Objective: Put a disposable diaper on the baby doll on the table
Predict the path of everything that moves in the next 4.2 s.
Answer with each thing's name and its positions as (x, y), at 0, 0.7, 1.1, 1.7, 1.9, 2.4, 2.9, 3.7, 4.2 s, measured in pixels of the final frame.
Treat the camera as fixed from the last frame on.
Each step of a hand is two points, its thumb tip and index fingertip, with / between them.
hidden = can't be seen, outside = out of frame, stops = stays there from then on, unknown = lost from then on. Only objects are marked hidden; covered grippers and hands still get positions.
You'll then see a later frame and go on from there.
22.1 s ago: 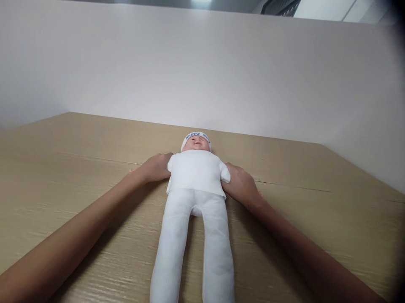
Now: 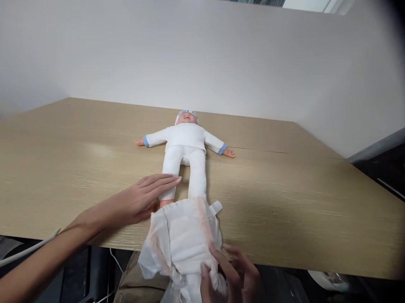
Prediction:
white disposable diaper: hidden (186, 251) (186, 249) (187, 248) (187, 248) (188, 248) (190, 247) (196, 244) (200, 240)
left hand: (158, 202)/(180, 183) (182, 202)/(217, 179) (178, 201)/(215, 181) (164, 201)/(168, 202) (160, 198)/(167, 199) (170, 197)/(185, 178) (178, 197)/(196, 188) (170, 198)/(173, 211) (184, 223)/(182, 231)

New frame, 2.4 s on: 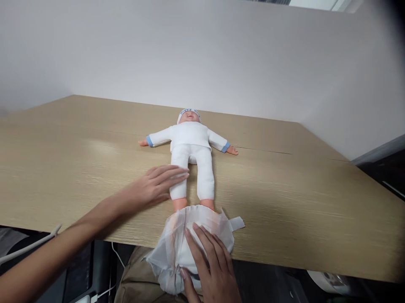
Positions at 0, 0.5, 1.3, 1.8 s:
white disposable diaper: (191, 246) (192, 245) (199, 242) (203, 239)
left hand: (173, 195)/(189, 177) (182, 195)/(200, 186) (177, 195)/(179, 208) (191, 220)/(188, 228)

